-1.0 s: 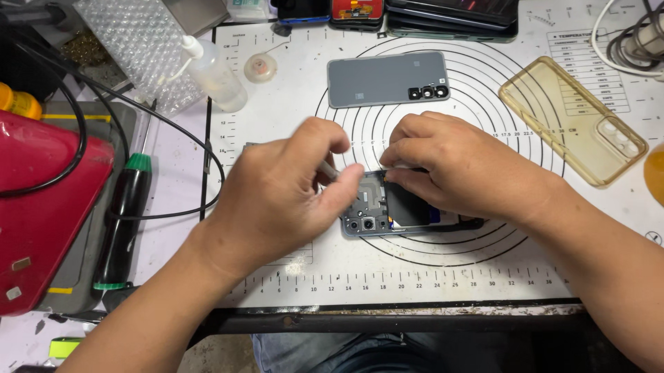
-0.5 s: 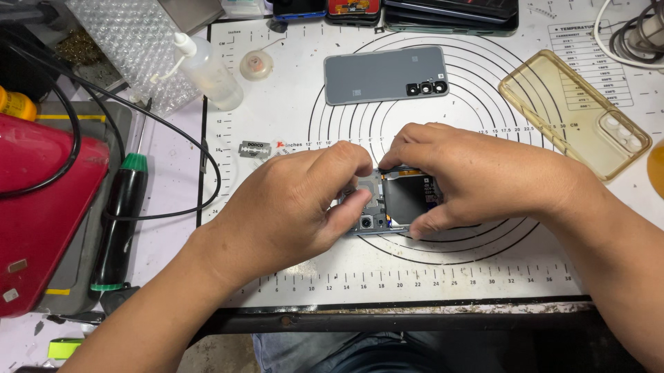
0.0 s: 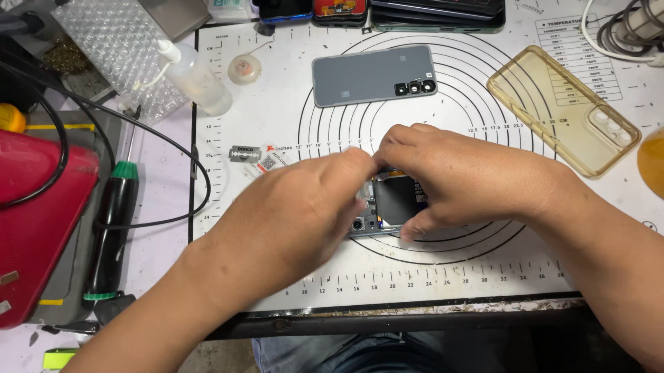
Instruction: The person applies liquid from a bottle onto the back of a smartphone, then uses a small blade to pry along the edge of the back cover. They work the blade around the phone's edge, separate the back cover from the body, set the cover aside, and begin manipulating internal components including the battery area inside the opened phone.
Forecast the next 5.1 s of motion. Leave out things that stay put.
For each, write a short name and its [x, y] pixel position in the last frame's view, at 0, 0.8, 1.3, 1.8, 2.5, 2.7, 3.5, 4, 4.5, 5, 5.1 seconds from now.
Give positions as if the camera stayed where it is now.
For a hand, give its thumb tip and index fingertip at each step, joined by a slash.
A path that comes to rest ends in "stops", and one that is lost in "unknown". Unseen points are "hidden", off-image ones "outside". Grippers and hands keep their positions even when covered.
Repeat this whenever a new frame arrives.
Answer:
small metal pry tool: [348, 187] [370, 179] [337, 191] [341, 182] hidden hidden hidden hidden hidden hidden hidden
left hand: [372, 204]/[357, 172] [370, 198]/[352, 188] [363, 189]/[347, 169] [371, 177]/[348, 162] [372, 204]/[384, 173] [385, 196]/[368, 169] [398, 190]/[377, 174] [387, 178]/[366, 169] [384, 201]/[368, 189] [385, 212]/[376, 197] [382, 218]/[380, 202]
right hand: [405, 243]/[372, 167] [401, 247]/[372, 169] [403, 241]/[372, 166] [394, 208]/[383, 173] [401, 212]/[389, 166] [401, 213]/[389, 164] [402, 212]/[389, 164] [397, 205]/[385, 173] [395, 210]/[381, 172] stops

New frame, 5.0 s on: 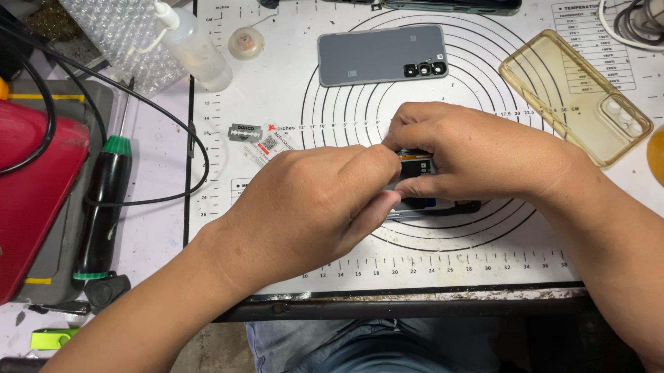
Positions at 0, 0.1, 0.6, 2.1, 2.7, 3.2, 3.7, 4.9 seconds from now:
small metal pry tool: hidden hidden hidden [317, 202] [311, 209] [309, 210] [307, 208] [351, 200]
left hand: [392, 196]/[384, 179] [389, 201]/[388, 185] [366, 221]/[399, 200] [320, 205]/[328, 183] [317, 208]/[312, 205] [315, 209]/[314, 204] [307, 216]/[317, 204] [355, 218]/[356, 175]
right hand: [395, 200]/[384, 154] [397, 199]/[383, 156] [396, 199]/[377, 152] outside outside outside outside [417, 200]/[400, 179]

